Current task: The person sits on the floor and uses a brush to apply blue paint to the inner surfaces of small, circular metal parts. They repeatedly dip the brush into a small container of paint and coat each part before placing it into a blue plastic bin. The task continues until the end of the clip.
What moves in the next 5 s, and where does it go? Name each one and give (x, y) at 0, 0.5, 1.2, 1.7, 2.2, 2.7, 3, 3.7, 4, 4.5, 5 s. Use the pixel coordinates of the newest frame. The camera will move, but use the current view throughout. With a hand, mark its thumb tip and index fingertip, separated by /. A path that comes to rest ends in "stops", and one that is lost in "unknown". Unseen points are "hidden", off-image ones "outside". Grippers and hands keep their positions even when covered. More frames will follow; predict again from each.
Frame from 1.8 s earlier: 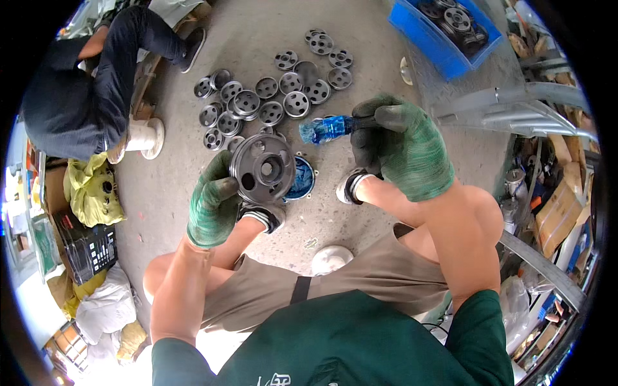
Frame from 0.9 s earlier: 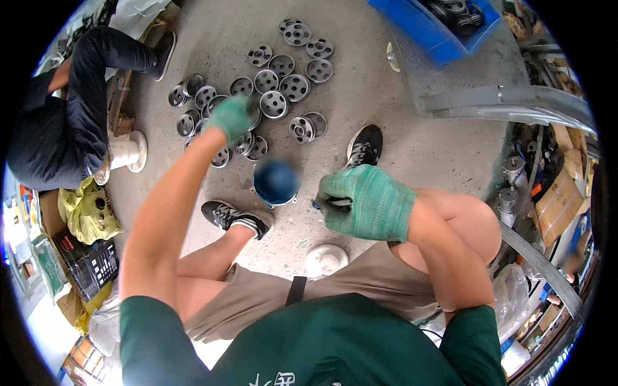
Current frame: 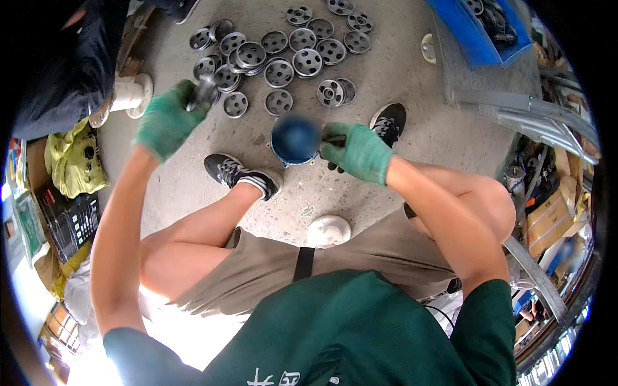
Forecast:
brush with blue-coated bristles: (331, 140) (295, 147) (308, 125) (313, 126) (354, 144) (345, 155) (374, 131) (368, 157) (363, 148) (350, 102) (312, 140)
round metal pulley wheel: (203, 94) (131, 161) (155, 164) (243, 156) (281, 179) (299, 172) (310, 161) outside hidden hidden hidden
round metal pulley wheel: (236, 104) (236, 104) (236, 104) (236, 104) (236, 104) (236, 104) (236, 104) (236, 104) (238, 105) (238, 114) (235, 143)
left hand: (206, 105)/(197, 98) (146, 152)/(145, 137) (191, 140)/(191, 132) (226, 126)/(240, 125) (256, 139)/(271, 141) (292, 176)/(279, 152) (277, 159)/(275, 140) outside (239, 105)/(239, 99) (239, 114)/(239, 110) (210, 129)/(226, 128)
right hand: (320, 152)/(317, 148) (286, 138)/(288, 134) (325, 120)/(314, 120) (329, 134)/(314, 113) (372, 153)/(355, 141) (343, 157)/(336, 156) (404, 118)/(389, 116) (371, 159)/(364, 155) (367, 144)/(358, 143) (360, 98)/(348, 94) (322, 150)/(308, 130)

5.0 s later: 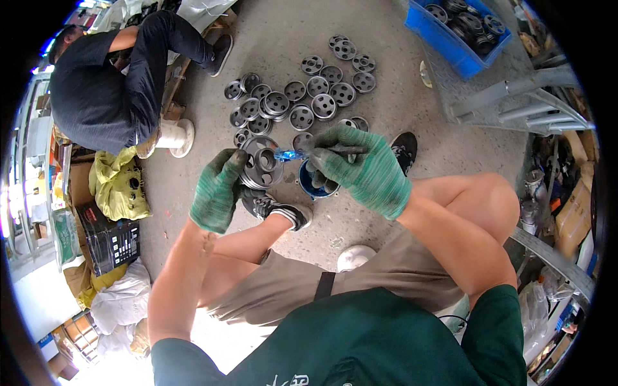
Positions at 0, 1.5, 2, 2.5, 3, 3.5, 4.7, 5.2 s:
brush with blue-coated bristles: (311, 152) (337, 163) (357, 168) (367, 168) (361, 135) (332, 139) (333, 173) (343, 173)
round metal pulley wheel: (261, 162) (289, 174) (318, 129) hidden hidden hidden hidden hidden
round metal pulley wheel: (302, 142) (302, 142) (302, 142) (302, 142) (298, 142) (271, 147) (303, 189) (306, 173)
left hand: (242, 152)/(255, 155) (280, 178)/(280, 167) (319, 153)/(308, 146) (312, 116)/(313, 109) (293, 157)/(297, 153) (256, 139)/(266, 140) (276, 166)/(297, 172) (298, 177)/(296, 170)
right hand: (318, 158)/(309, 146) (352, 146)/(337, 151) (352, 176)/(347, 174) (365, 173)/(362, 171) (363, 130)/(358, 134) (342, 138)/(332, 131) (349, 180)/(334, 171) (346, 177)/(340, 172)

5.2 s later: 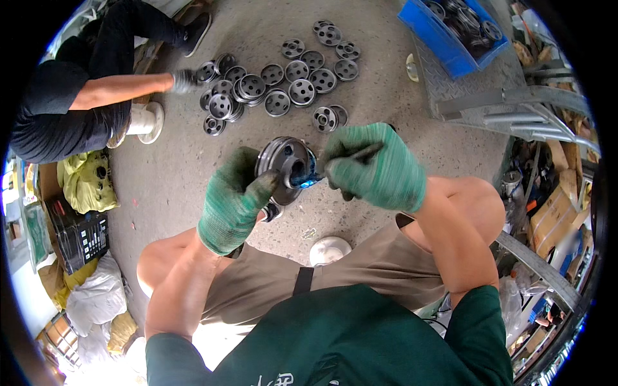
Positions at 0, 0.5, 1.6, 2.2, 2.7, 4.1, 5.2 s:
brush with blue-coated bristles: (328, 172) (349, 142) (364, 167) (370, 164) (374, 115) (304, 154) (337, 135)
round metal pulley wheel: (286, 170) (272, 156) (353, 78) hidden hidden hidden hidden
round metal pulley wheel: (324, 119) (324, 119) (324, 119) (328, 120) (309, 112) (259, 163) (264, 147)
left hand: (277, 175)/(273, 164) (234, 146)/(255, 134) (352, 94)/(342, 80) (316, 125)/(325, 116) (312, 117)/(303, 113) (223, 147)/(256, 144) (229, 155)/(246, 144)
right hand: (331, 176)/(324, 170) (370, 134)/(354, 130) (359, 175)/(357, 168) (366, 175)/(366, 165) (370, 118)/(367, 115) (317, 163)/(301, 151) (349, 126)/(338, 123)

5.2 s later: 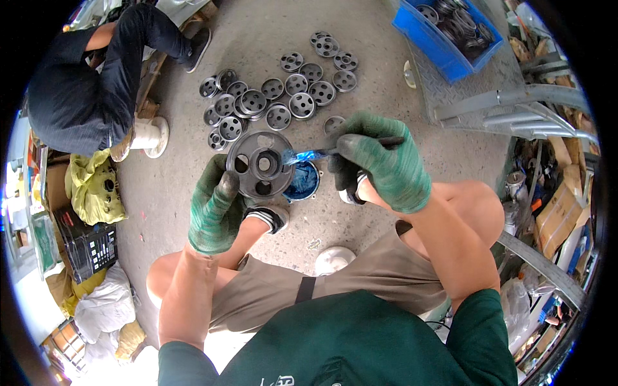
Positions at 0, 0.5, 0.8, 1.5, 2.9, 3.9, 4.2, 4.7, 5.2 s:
brush with blue-coated bristles: (331, 152) (329, 184) (340, 186) hidden (298, 188) (283, 162) (292, 163) (303, 191) (307, 176)
round metal pulley wheel: (262, 166) (274, 163) (426, 17) hidden hidden hidden hidden hidden hidden
round metal pulley wheel: (334, 125) (334, 125) (334, 125) (337, 130) (169, 169) (243, 174) (255, 179) (269, 196) (265, 187)
left hand: (230, 174)/(247, 162) (280, 167)/(275, 163) (406, 42)/(402, 15) (334, 140)/(336, 136) (148, 185)/(159, 168) (216, 168)/(235, 163) (229, 171)/(245, 166) (249, 183)/(265, 180) (239, 198)/(249, 176)
right hand: (342, 143)/(332, 139) (327, 194)/(329, 183) (340, 193)/(344, 185) (346, 191)/(350, 188) (296, 178)/(295, 180) (297, 167)/(282, 153) (303, 171)/(288, 157) (316, 201)/(297, 191) (328, 151)/(310, 165)

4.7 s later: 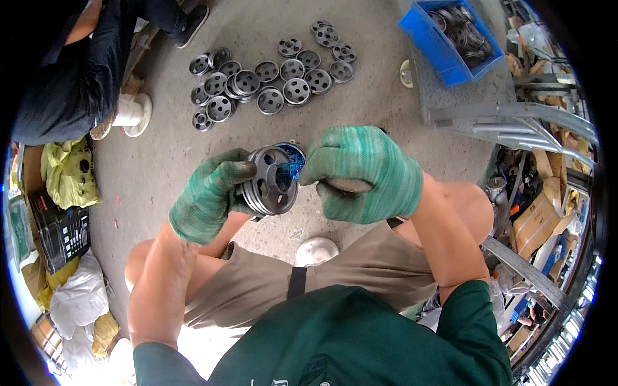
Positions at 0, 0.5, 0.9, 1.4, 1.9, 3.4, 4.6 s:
brush with blue-coated bristles: (314, 177) (318, 161) (361, 152) (347, 159) (347, 134) (324, 165) (351, 149)
round metal pulley wheel: (270, 180) (268, 170) (268, 150) hidden hidden hidden hidden
round metal pulley wheel: (270, 100) (270, 100) (270, 100) (270, 100) (265, 102) (261, 170) (260, 158)
left hand: (252, 164)/(266, 163) (240, 180)/(249, 157) (247, 152)/(255, 141) (389, 29)/(396, 14) (274, 115)/(274, 107) (233, 169)/(250, 146) (217, 156)/(240, 129)
right hand: (326, 188)/(308, 176) (343, 137)/(321, 150) (370, 146)/(354, 147) (346, 161)/(336, 164) (359, 130)/(346, 132) (344, 183)/(327, 163) (380, 136)/(357, 136)

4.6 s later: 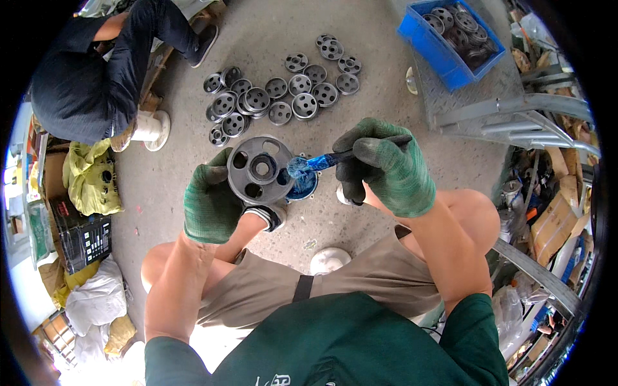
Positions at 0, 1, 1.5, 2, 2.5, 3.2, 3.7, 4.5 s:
brush with blue-coated bristles: (336, 158) (355, 175) (372, 112) (319, 159) (308, 193) (324, 190) (319, 188) (333, 166)
round metal pulley wheel: (304, 105) (304, 105) (301, 112) (257, 160) (266, 195) (274, 195) (274, 188) (272, 178)
left hand: (222, 169)/(242, 145) (307, 104)/(309, 95) (299, 112)/(300, 110) (227, 163)/(246, 142) (226, 182)/(251, 169) (255, 198)/(272, 186) (254, 189)/(265, 177) (239, 186)/(255, 160)
right hand: (362, 143)/(343, 146) (352, 181)/(347, 175) (384, 108)/(368, 108) (329, 164)/(317, 149) (328, 203)/(311, 188) (337, 194)/(321, 186) (336, 195)/(323, 186) (344, 155)/(331, 156)

